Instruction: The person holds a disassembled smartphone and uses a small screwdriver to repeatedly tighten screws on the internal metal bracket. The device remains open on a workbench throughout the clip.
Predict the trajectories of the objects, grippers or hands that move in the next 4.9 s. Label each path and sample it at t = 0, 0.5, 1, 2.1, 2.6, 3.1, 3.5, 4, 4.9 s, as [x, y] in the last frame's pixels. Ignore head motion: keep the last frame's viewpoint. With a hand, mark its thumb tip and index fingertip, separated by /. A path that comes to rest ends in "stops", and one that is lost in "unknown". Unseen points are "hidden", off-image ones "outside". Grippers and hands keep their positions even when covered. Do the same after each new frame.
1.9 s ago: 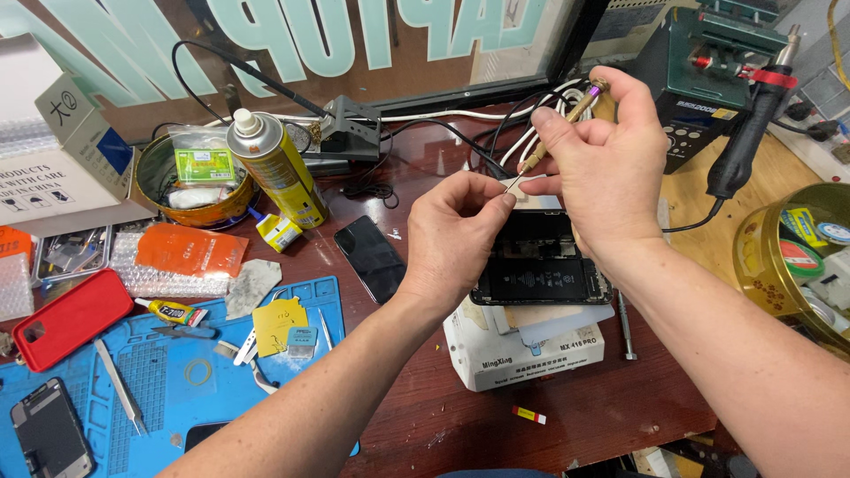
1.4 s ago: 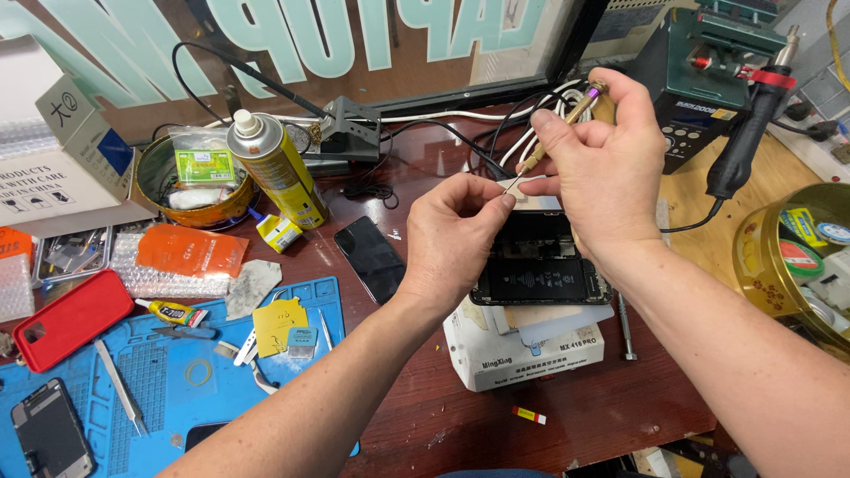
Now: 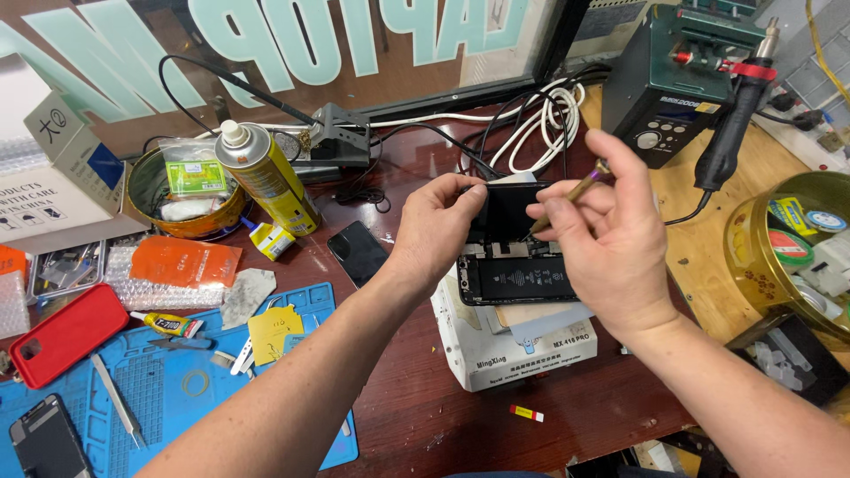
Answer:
gold and purple precision screwdriver: [571, 197] [541, 215] [535, 220] [515, 218] [570, 139] [515, 136] [522, 120] [525, 132] [529, 133]
left hand: [481, 189]/[488, 193] [482, 193]/[491, 191] [481, 194]/[490, 192] [470, 185]/[487, 203] [473, 194]/[486, 205] [476, 198]/[486, 213] [477, 198]/[480, 201] [485, 193]/[481, 195] [483, 189]/[483, 195]
right hand: [553, 201]/[589, 140] [528, 220]/[549, 177] [520, 223]/[541, 178] [508, 231]/[506, 184] [556, 152]/[587, 85] [504, 134]/[511, 96] [514, 114]/[531, 68] [521, 121]/[543, 81] [530, 119]/[551, 76]

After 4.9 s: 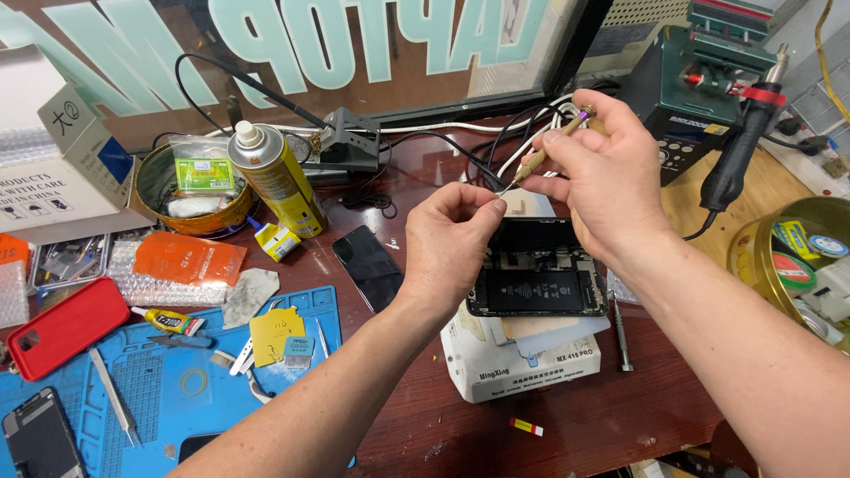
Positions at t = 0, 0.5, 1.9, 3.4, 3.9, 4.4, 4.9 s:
gold and purple precision screwdriver: [549, 147] [549, 147] [550, 147] [553, 222] [545, 225] [541, 221] [528, 224]
left hand: [501, 202]/[500, 207] [501, 202]/[500, 205] [500, 202]/[499, 207] [490, 184]/[487, 183] stops
right hand: [551, 134]/[573, 92] [552, 133]/[574, 91] [551, 135]/[573, 93] [548, 217]/[569, 173] [541, 222]/[556, 180] [521, 234]/[540, 191] [529, 226]/[525, 187]

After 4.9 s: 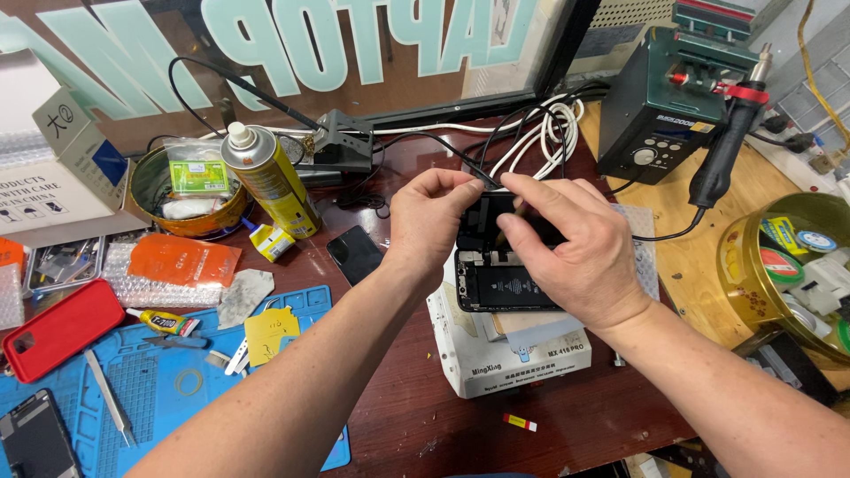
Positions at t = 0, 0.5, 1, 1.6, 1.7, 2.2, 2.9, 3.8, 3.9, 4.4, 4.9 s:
gold and purple precision screwdriver: [513, 216] [516, 220] [579, 157] [536, 135] stops
right hand: [514, 219]/[508, 181] [520, 214]/[514, 176] [568, 156]/[622, 87] [532, 126]/[571, 78] [529, 128]/[569, 77] [531, 129]/[572, 77] [532, 130]/[571, 78] [532, 128]/[570, 78] [531, 128]/[569, 78] [532, 129]/[568, 80] [538, 124]/[578, 77]

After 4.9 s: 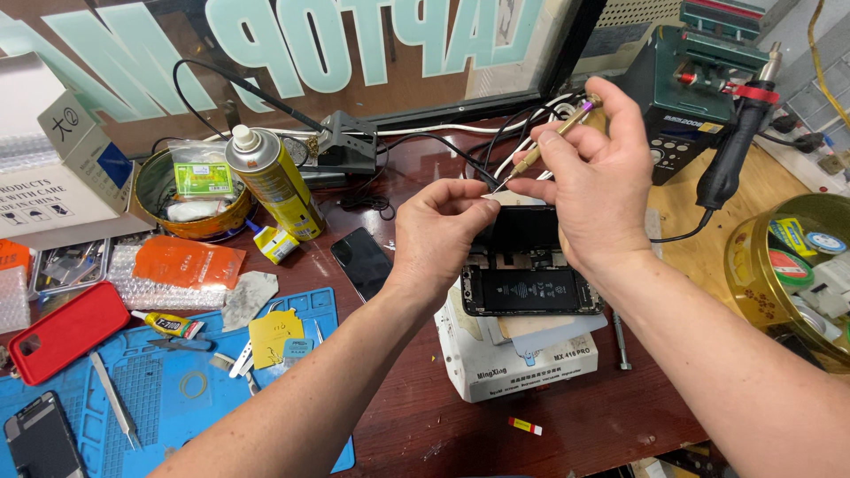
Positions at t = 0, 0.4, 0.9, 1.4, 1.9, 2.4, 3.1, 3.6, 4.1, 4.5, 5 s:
gold and purple precision screwdriver: [546, 143] [594, 205] [599, 212] [618, 234] [658, 224] [615, 218] [629, 186] [569, 169] [611, 154] [670, 173] [669, 225]
left hand: [493, 203]/[487, 195] [490, 207]/[490, 192] [484, 223]/[490, 203] [483, 221]/[489, 203] [493, 214]/[494, 214] [485, 213]/[490, 205] [492, 223]/[493, 219] [506, 240]/[499, 241] [497, 238]/[500, 215] [496, 235]/[503, 215] [494, 242]/[504, 221]
right hand: [547, 132]/[588, 84] [586, 206]/[624, 144] [593, 212]/[628, 161] [613, 235]/[652, 189] [665, 215]/[706, 173] [618, 209]/[657, 171] [632, 178]/[674, 142] [570, 160]/[585, 156] [616, 143]/[625, 125] [684, 160]/[697, 136] [679, 217]/[713, 173]

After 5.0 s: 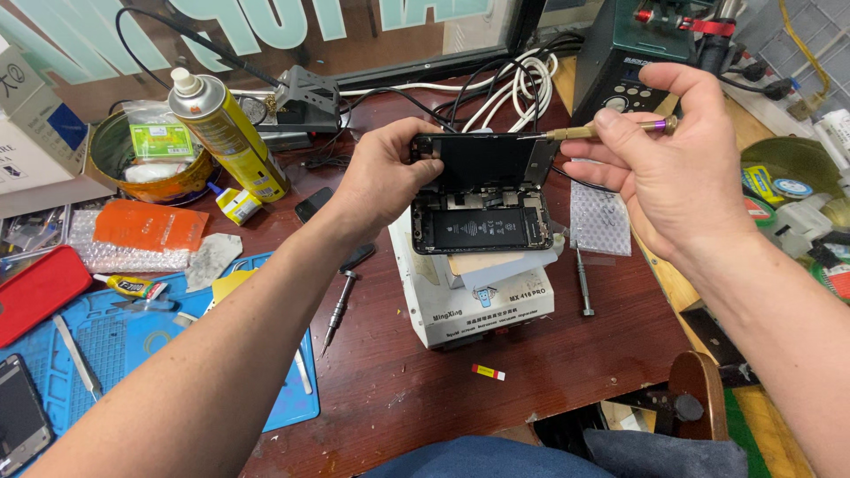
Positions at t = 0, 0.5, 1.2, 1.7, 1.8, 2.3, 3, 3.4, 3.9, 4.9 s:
gold and purple precision screwdriver: [602, 130] [552, 160] [578, 151] [609, 131] [620, 104] [527, 121] [512, 149] [515, 149] [522, 142] [483, 120]
left hand: [441, 166]/[449, 145] [439, 163]/[449, 138] [441, 161]/[452, 136] [445, 150]/[449, 141] [441, 137]/[447, 148] [447, 155]/[448, 169] [452, 159]/[453, 171] [452, 159]/[454, 170] [453, 154]/[455, 168] [449, 150]/[449, 170]
right hand: [608, 118]/[643, 74] [552, 153]/[589, 103] [580, 138]/[610, 95] [620, 105]/[643, 74] [636, 77]/[657, 51] [524, 117]/[532, 111] [515, 165]/[467, 148] [519, 165]/[468, 152] [528, 147]/[500, 140] [469, 143]/[472, 126]

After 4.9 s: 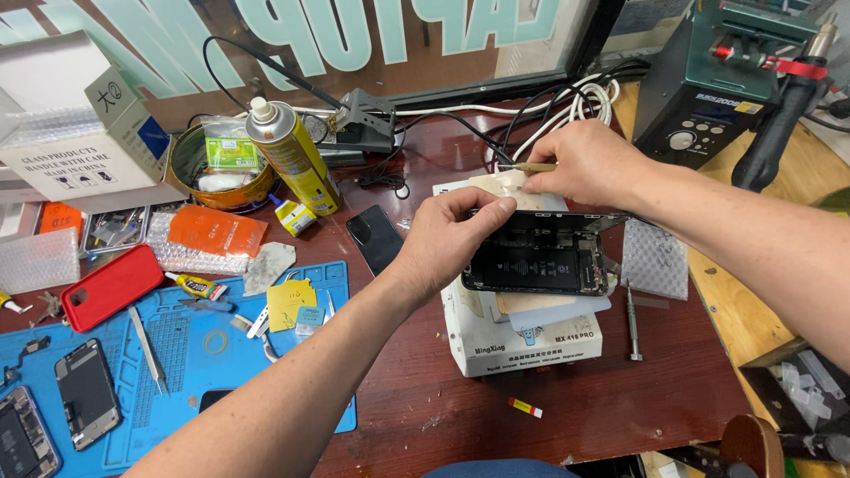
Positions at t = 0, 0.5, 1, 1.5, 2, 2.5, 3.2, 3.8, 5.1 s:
gold and purple precision screwdriver: [545, 167] [546, 167] [713, 95] [593, 268] [578, 305] [572, 293] [620, 256] [658, 211] [624, 236]
small silver metal bracket: [511, 185] [570, 158] [658, 118] [601, 193] [552, 258] [549, 250] stops
left hand: [511, 205]/[508, 221] [512, 205]/[509, 223] [511, 181]/[513, 202] [512, 179]/[514, 205] [511, 179]/[515, 203] [511, 178]/[515, 205] [508, 183]/[510, 205] [509, 206]/[509, 203] [509, 205]/[509, 207]
right hand: [528, 189]/[532, 171] [531, 194]/[541, 181] [656, 132]/[660, 121] [566, 268]/[575, 255] [556, 298]/[556, 271] [557, 290]/[555, 257] [599, 268]/[605, 234] [627, 224]/[614, 218] [591, 234]/[595, 227]

